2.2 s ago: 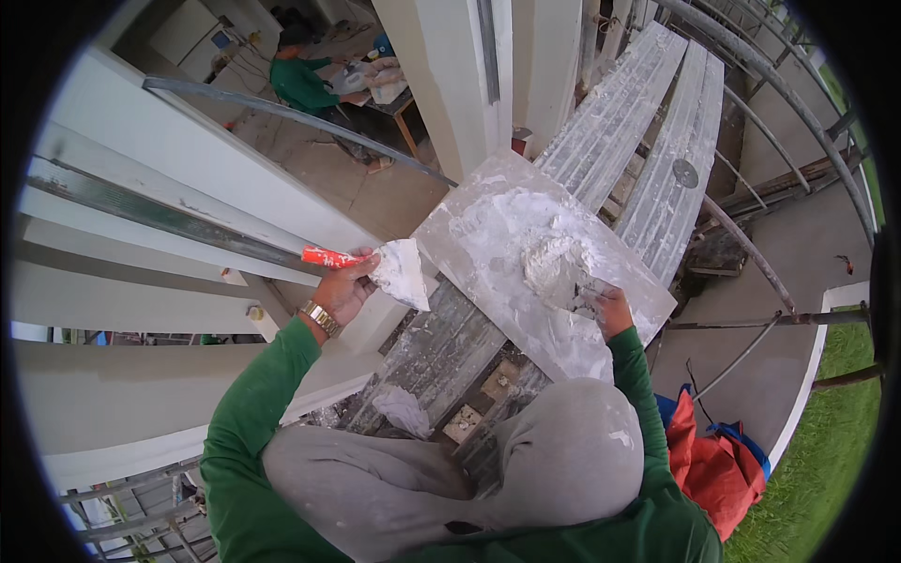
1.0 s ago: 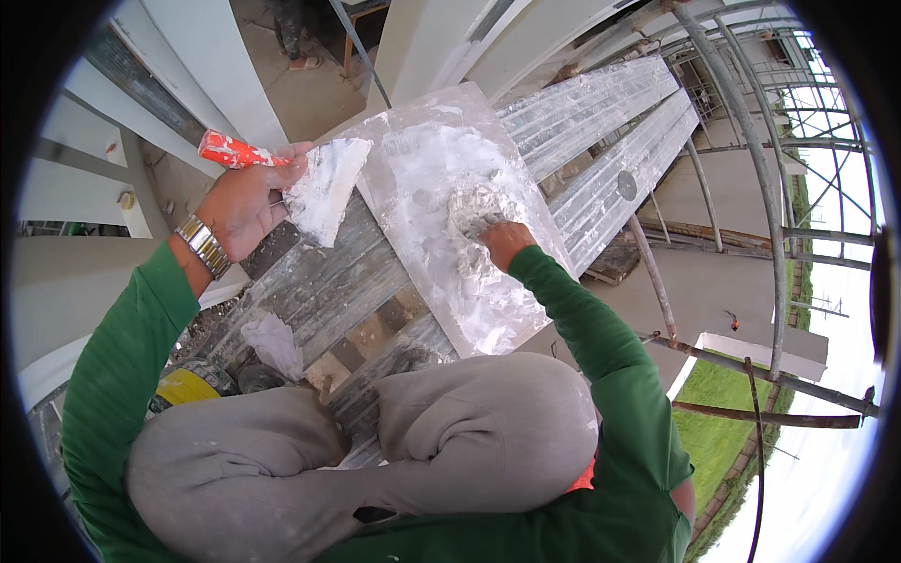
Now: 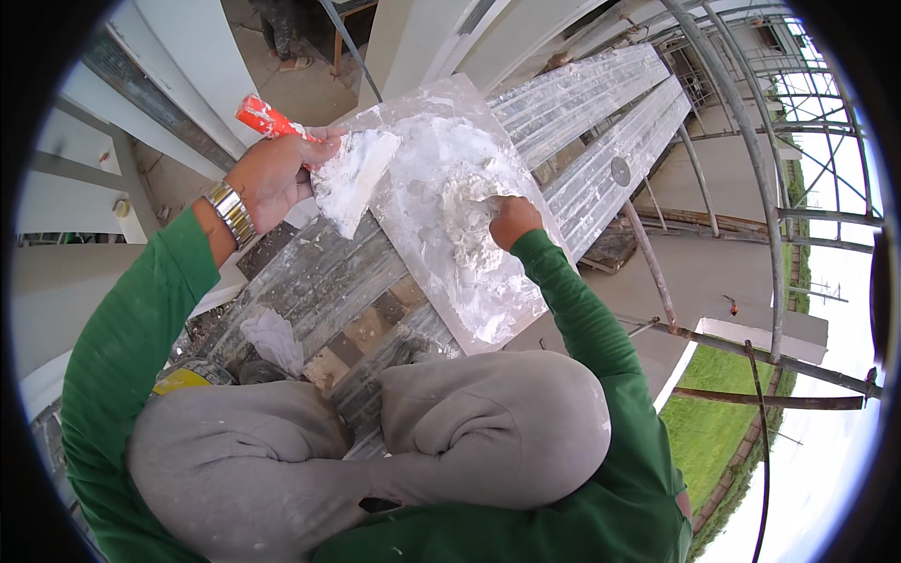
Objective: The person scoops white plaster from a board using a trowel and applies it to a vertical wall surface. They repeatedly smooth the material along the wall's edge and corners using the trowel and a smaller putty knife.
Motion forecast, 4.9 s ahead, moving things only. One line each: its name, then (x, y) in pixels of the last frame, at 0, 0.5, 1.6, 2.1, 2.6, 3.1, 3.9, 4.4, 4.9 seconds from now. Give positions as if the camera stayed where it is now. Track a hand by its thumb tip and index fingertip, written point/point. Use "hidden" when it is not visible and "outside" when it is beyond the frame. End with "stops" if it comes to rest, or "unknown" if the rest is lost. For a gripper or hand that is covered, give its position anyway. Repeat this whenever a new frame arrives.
wide trowel with red handle: (324, 158) (331, 159) (329, 162) (334, 165) (326, 168) (289, 174) (295, 177) (308, 173) (334, 177)
small metal putty knife: (487, 205) (500, 195) (496, 240) (513, 222) (485, 225) (478, 231) (516, 274) (501, 223) (481, 247)
left hand: (333, 138)/(344, 134) (341, 136)/(354, 134) (337, 141)/(350, 138) (346, 147)/(359, 143) (337, 147)/(349, 144) (301, 149)/(314, 146) (306, 157)/(320, 153) (319, 153)/(331, 150) (343, 158)/(352, 159)
right hand: (495, 213)/(492, 203) (518, 209)/(507, 203) (511, 247)/(499, 240) (517, 207)/(519, 211) (502, 240)/(485, 234) (506, 241)/(488, 239) (535, 281)/(516, 275) (519, 238)/(510, 234) (500, 261)/(487, 250)

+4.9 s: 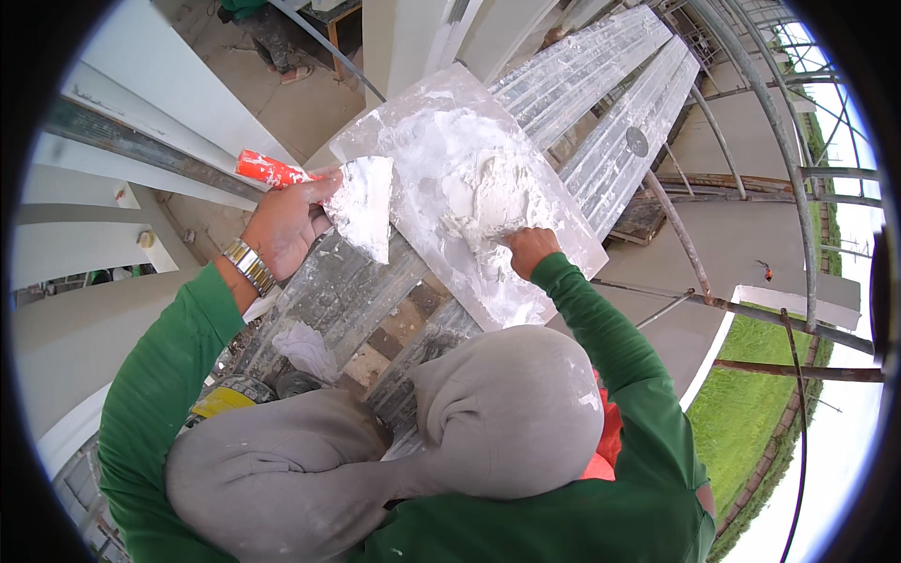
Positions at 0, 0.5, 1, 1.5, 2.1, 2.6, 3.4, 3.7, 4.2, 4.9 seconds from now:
wide trowel with red handle: (331, 193) (523, 248) (498, 204) (452, 205) (464, 247) (417, 250) (271, 228) (304, 215) (304, 210) (308, 201)
small metal putty knife: (498, 235) (537, 250) (552, 259) (549, 209) (559, 256) (534, 170) (494, 142) (486, 210) (521, 214) (516, 189)
left hand: (335, 174)/(347, 172) (536, 251)/(538, 229) (508, 200)/(504, 189) (470, 202)/(468, 191) (474, 253)/(499, 247) (420, 274)/(442, 258) (303, 228)/(308, 202) (317, 229)/(321, 204) (317, 223)/(324, 199) (325, 211)/(329, 183)
right hand: (519, 247)/(506, 237) (538, 239)/(536, 224) (551, 277)/(555, 252) (559, 220)/(558, 199) (596, 281)/(574, 260) (555, 179)/(549, 173) (505, 142)/(505, 138) (512, 215)/(489, 214) (528, 239)/(522, 231) (535, 183)/(529, 183)

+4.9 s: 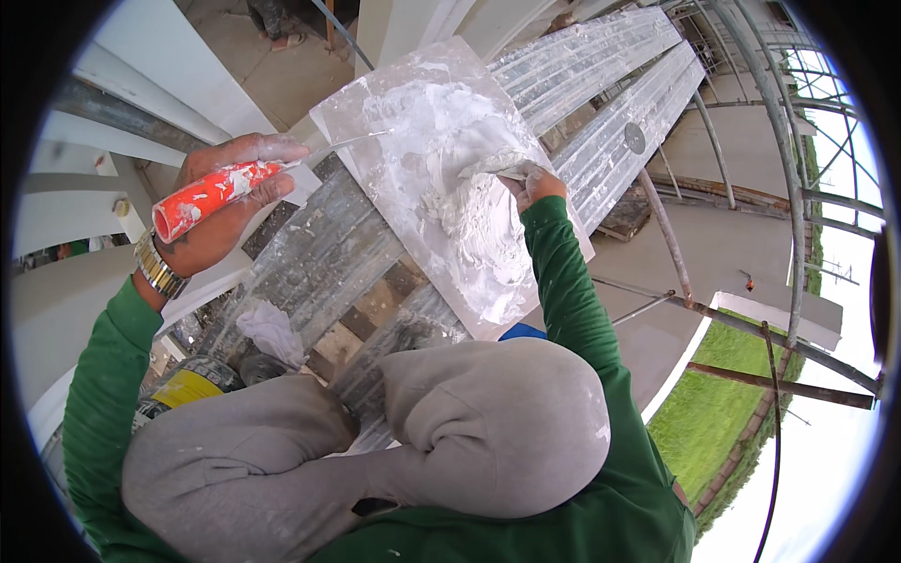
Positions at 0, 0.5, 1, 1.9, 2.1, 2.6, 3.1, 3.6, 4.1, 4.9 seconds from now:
wide trowel with red handle: (275, 170) (269, 173) (273, 169) (289, 160) (295, 166) (302, 176) (318, 173) (400, 181) (497, 198) (500, 147)
small metal putty knife: (504, 173) (499, 201) (466, 204) (502, 182) (457, 172) (526, 147) (532, 199) (517, 215) (516, 233) (498, 252)
left hand: (292, 182)/(300, 150) (283, 183)/(290, 154) (304, 185)/(312, 149) (311, 178)/(318, 146) (317, 181)/(322, 149) (316, 194)/(325, 163) (335, 192)/(347, 163) (415, 191)/(414, 172) (506, 205)/(503, 190) (516, 160)/(514, 139)
right hand: (525, 169)/(519, 168) (519, 198)/(499, 194) (492, 220)/(479, 220) (526, 182)/(506, 183) (488, 177)/(474, 177) (543, 157)/(530, 150) (547, 209)/(543, 204) (512, 218)/(510, 215) (522, 244)/(519, 226) (501, 259)/(501, 252)

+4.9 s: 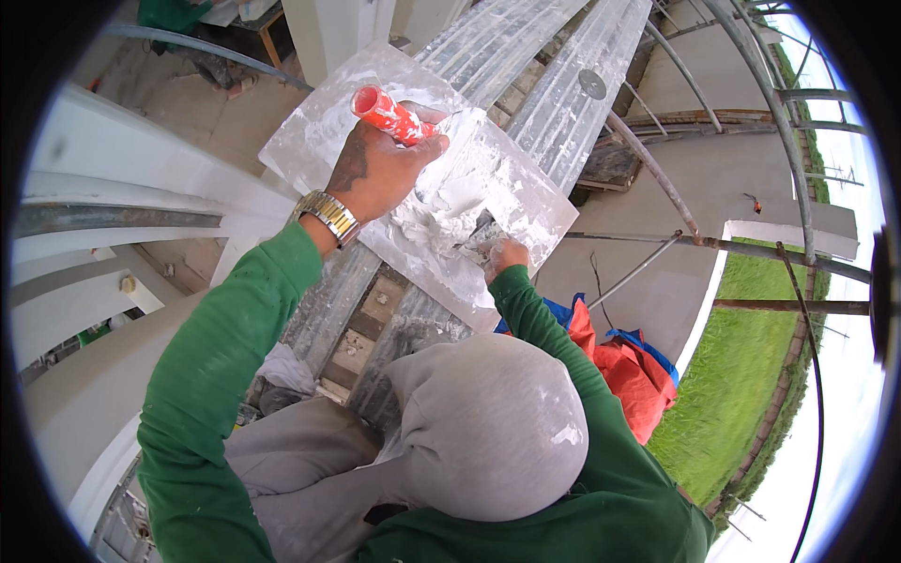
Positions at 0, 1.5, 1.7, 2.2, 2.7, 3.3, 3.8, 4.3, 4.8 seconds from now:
wide trowel with red handle: (429, 137) (417, 167) (441, 184) (380, 105) (412, 167) (369, 137) (371, 177) (418, 172) (386, 122)
small metal putty knife: (484, 236) (479, 183) (481, 178) (565, 224) (476, 172) (548, 178) (443, 147) (467, 199) (469, 199)
left hand: (447, 144)/(443, 124) (439, 164)/(432, 150) (458, 184)/(451, 175) (394, 98)/(386, 88) (426, 160)/(418, 150) (387, 132)/(379, 120) (384, 171)/(375, 159) (430, 162)/(422, 156) (399, 121)/(394, 115)
right hand: (489, 243)/(488, 236) (495, 193)/(490, 189) (482, 190)/(479, 187) (576, 219)/(570, 215) (488, 169)/(495, 169) (564, 180)/(561, 174) (457, 149)/(458, 141) (488, 205)/(487, 191) (485, 201)/(479, 190)

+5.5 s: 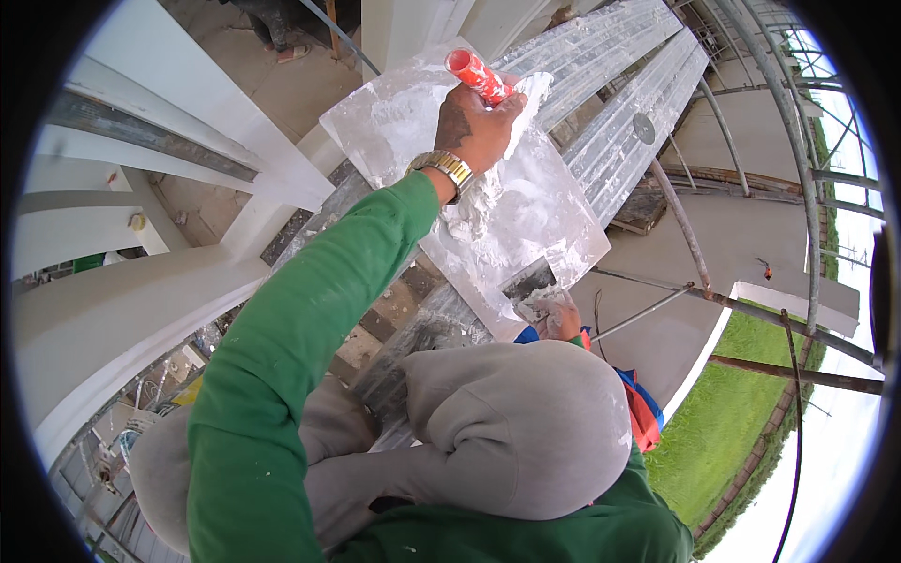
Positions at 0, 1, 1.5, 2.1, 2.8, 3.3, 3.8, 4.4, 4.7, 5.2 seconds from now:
wide trowel with red handle: (504, 96) (510, 169) (530, 64) (486, 101) (452, 89) (415, 116) (495, 176) (455, 187) (472, 216) (494, 231)
small metal putty knife: (535, 291) (517, 199) (469, 265) (478, 185) (544, 114) (486, 133) (534, 162) (579, 191) (567, 197) (531, 174)
left hand: (527, 100)/(517, 90) (514, 177)/(510, 162) (548, 84)/(537, 68) (508, 117)/(503, 105) (462, 89)/(456, 78) (422, 111)/(415, 98) (513, 172)/(494, 161) (471, 191)/(473, 182) (478, 222)/(494, 214) (486, 268)/(502, 257)
right hand: (540, 299)/(542, 286) (508, 195)/(501, 189) (471, 291)/(464, 265) (487, 205)/(486, 196) (557, 110)/(554, 95) (502, 133)/(486, 129) (541, 172)/(544, 168) (606, 213)/(603, 198) (605, 218)/(595, 202) (538, 182)/(525, 173)

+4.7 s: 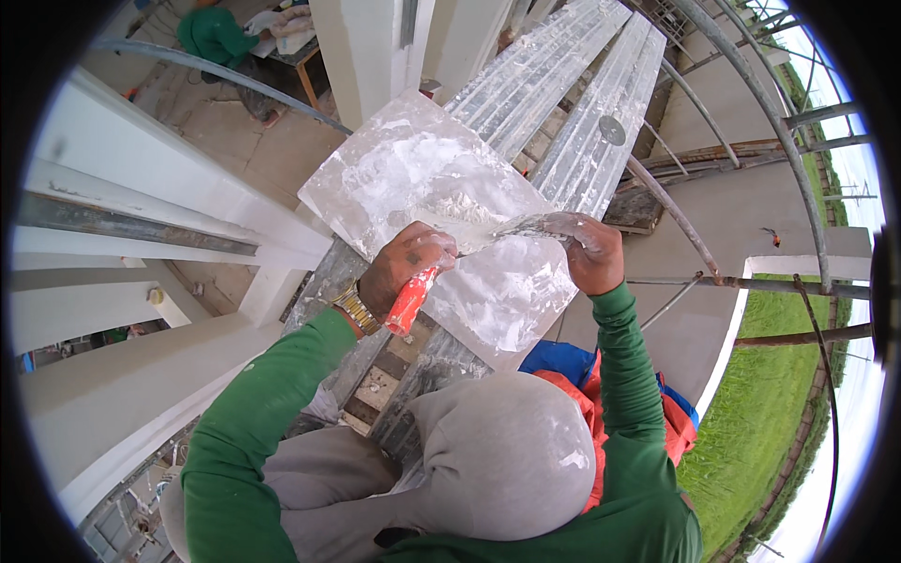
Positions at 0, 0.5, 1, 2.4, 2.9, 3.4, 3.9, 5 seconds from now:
wide trowel with red handle: (434, 267) (458, 276) (402, 266) (429, 230) (418, 217) (425, 242) (355, 285) (267, 255)
small metal putty knife: (525, 228) (491, 212) (486, 263) (464, 245) (523, 214) (549, 227) (499, 223) (467, 235)
left hand: (442, 271)/(453, 262) (457, 312)/(470, 300) (403, 292)/(415, 282) (442, 236)/(433, 219) (428, 223)/(425, 207) (422, 256)/(436, 242) (346, 304)/(366, 283) (253, 247)/(269, 239)
right hand: (569, 238)/(552, 227) (499, 218)/(485, 213) (525, 273)/(508, 259) (487, 269)/(471, 249) (544, 228)/(538, 215) (572, 236)/(570, 225) (521, 214)/(519, 205) (483, 253)/(478, 251)

